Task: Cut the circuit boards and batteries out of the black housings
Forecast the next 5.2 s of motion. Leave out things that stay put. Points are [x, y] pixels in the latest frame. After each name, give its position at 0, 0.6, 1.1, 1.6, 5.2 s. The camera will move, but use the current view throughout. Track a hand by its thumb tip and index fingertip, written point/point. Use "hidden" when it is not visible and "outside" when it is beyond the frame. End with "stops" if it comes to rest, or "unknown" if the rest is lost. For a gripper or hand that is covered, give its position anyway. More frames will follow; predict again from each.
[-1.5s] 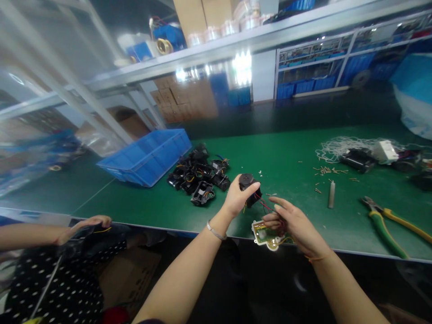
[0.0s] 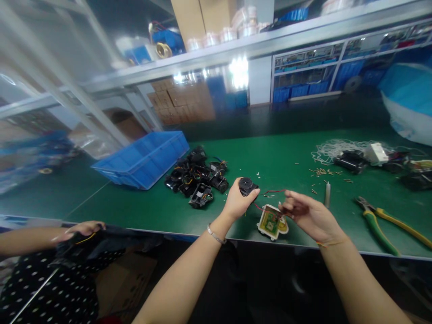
black plastic housing: [248, 188] [256, 197] [255, 191] [254, 182] hidden
circuit board in white frame: [272, 222] [272, 208] [244, 226] [279, 227] hidden
blue battery pack: hidden [258, 202] [290, 228] [299, 262] hidden
left hand: [258, 189]/[250, 184] [262, 188]/[258, 191] unknown
right hand: [290, 196]/[287, 200] [290, 185]/[282, 198] [278, 235]/[277, 264] [271, 216]/[271, 204] [312, 212]/[307, 211]

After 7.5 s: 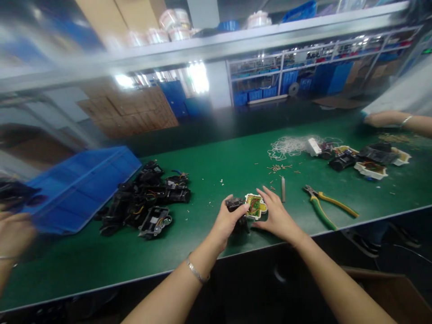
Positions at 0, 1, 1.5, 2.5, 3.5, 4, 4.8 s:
black plastic housing: [237, 210] [238, 215] [232, 213] [236, 212] [237, 211] [241, 210] [248, 207]
circuit board in white frame: [255, 206] [251, 205] [244, 202] [248, 203] [249, 200] [251, 201] [255, 201]
slim metal utility knife: [283, 189] [281, 189] [256, 209] [255, 211] [257, 208] [257, 208] [268, 188]
left hand: [246, 205]/[234, 196] [253, 226]/[249, 189] [244, 209]/[237, 195] [247, 208]/[240, 199] [246, 206]/[245, 199] [248, 205]/[248, 200] [251, 203]/[251, 201]
right hand: [255, 223]/[257, 191] [283, 195]/[282, 195] [256, 212]/[253, 213] [255, 212]/[249, 211] [258, 207]/[251, 214] [257, 205]/[252, 211] [259, 191]/[260, 201]

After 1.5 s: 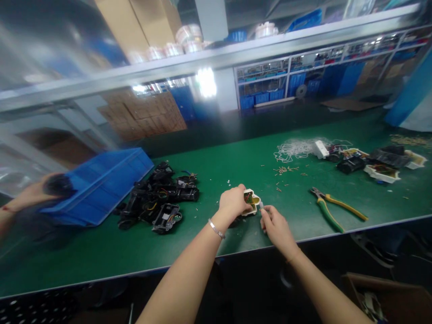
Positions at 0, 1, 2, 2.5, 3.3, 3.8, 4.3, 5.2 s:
black plastic housing: [239, 211] [242, 210] [243, 209] [247, 208] [254, 206] [251, 209] stops
circuit board in white frame: [250, 202] [254, 202] [255, 200] [257, 200] [261, 201] [261, 206] [259, 203] [264, 197]
slim metal utility knife: [262, 208] [261, 210] [262, 206] [263, 206] [274, 188] [297, 175] [302, 188] [302, 188]
left hand: [250, 208]/[244, 195] [253, 207]/[246, 198] [252, 205]/[251, 198] [254, 204]/[254, 199] [257, 203]/[257, 200] [255, 210]/[262, 196] [255, 208]/[262, 187] [253, 214]/[249, 205]
right hand: [262, 211]/[259, 212] [261, 211]/[255, 210] [264, 206]/[257, 213] [263, 204]/[258, 210] [265, 191]/[265, 200] [288, 173]/[290, 173] [265, 202]/[264, 185] [268, 200]/[272, 194]

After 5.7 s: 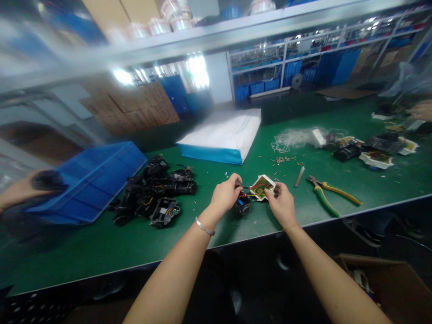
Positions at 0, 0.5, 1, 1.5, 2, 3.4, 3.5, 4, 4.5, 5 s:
green and yellow cutting pliers: [327, 192] [327, 192] [327, 192] [327, 192] [327, 192] [320, 199] [302, 211] [267, 225] stops
left hand: [241, 189]/[242, 184] [242, 187]/[241, 182] [250, 202]/[241, 198] [241, 196]/[244, 199] [239, 197]/[248, 192] [241, 222]/[241, 198] [243, 222]/[243, 201] [244, 220]/[245, 203] stops
right hand: [267, 189]/[271, 184] [268, 189]/[272, 184] [270, 188]/[276, 184] [269, 188]/[274, 184] [266, 192]/[272, 180] [319, 193]/[312, 191] [304, 200]/[291, 202] [263, 213]/[260, 220] stops

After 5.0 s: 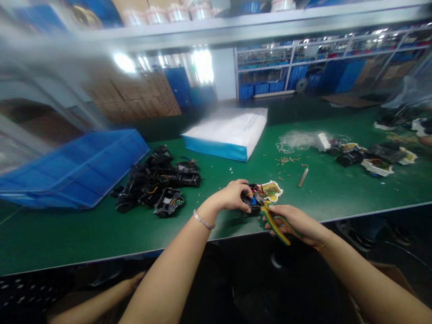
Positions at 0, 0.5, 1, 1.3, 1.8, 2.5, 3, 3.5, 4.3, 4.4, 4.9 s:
black plastic housing: [252, 200] [252, 199] [252, 200] [253, 199] [252, 200] [252, 199] [252, 197] [253, 196] [231, 183] [231, 183] [239, 192]
circuit board in white frame: [271, 192] [271, 192] [271, 192] [271, 192] [271, 192] [271, 192] [271, 192] [271, 192] [295, 188] [296, 190] [294, 199]
green and yellow cutting pliers: [273, 217] [273, 217] [272, 218] [272, 218] [269, 218] [266, 210] [266, 209] [324, 188] [333, 192] stops
left hand: [250, 214]/[251, 199] [250, 214]/[252, 198] [250, 214]/[251, 199] [250, 214]/[251, 198] [251, 214]/[252, 200] [249, 214]/[251, 199] [251, 211]/[245, 201] [260, 217]/[249, 194] [229, 196]/[234, 176] [228, 197]/[234, 176] [243, 214]/[245, 187]
right hand: [269, 207]/[264, 213] [268, 209]/[264, 214] [268, 208]/[263, 213] [268, 209]/[263, 213] [264, 210]/[264, 217] [263, 211]/[265, 222] [263, 213]/[263, 222] [319, 189]/[329, 181] [302, 195]/[287, 176] [303, 196]/[290, 176] [296, 208]/[294, 185]

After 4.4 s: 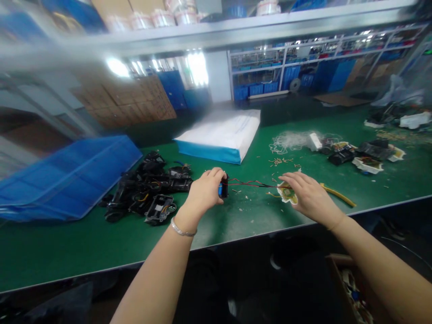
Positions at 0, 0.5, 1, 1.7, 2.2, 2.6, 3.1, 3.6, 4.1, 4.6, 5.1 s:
black plastic housing: [222, 187] [231, 196] [243, 197] [240, 194] [237, 192] [239, 196] [241, 193] [243, 193] [240, 193] [248, 192] [252, 193]
circuit board in white frame: [288, 192] [287, 201] [284, 204] [284, 204] [284, 204] [284, 204] [284, 204] [284, 204] [284, 204] [266, 200] [266, 208]
left hand: [220, 202]/[225, 181] [236, 219]/[237, 191] [246, 215]/[251, 184] [238, 211]/[246, 189] [239, 207]/[242, 185] [238, 206]/[242, 186] [243, 202]/[244, 187] [248, 204]/[247, 187] [237, 203]/[243, 188] [253, 202]/[249, 178] [250, 203]/[256, 185]
right hand: [295, 198]/[281, 179] [289, 210]/[286, 187] [254, 197]/[253, 194] [246, 195]/[250, 198] [257, 191]/[258, 187] [244, 204]/[245, 195] [244, 199]/[253, 212] [247, 204]/[256, 216] [251, 203]/[259, 216] [270, 183]/[266, 195] [280, 178]/[276, 185]

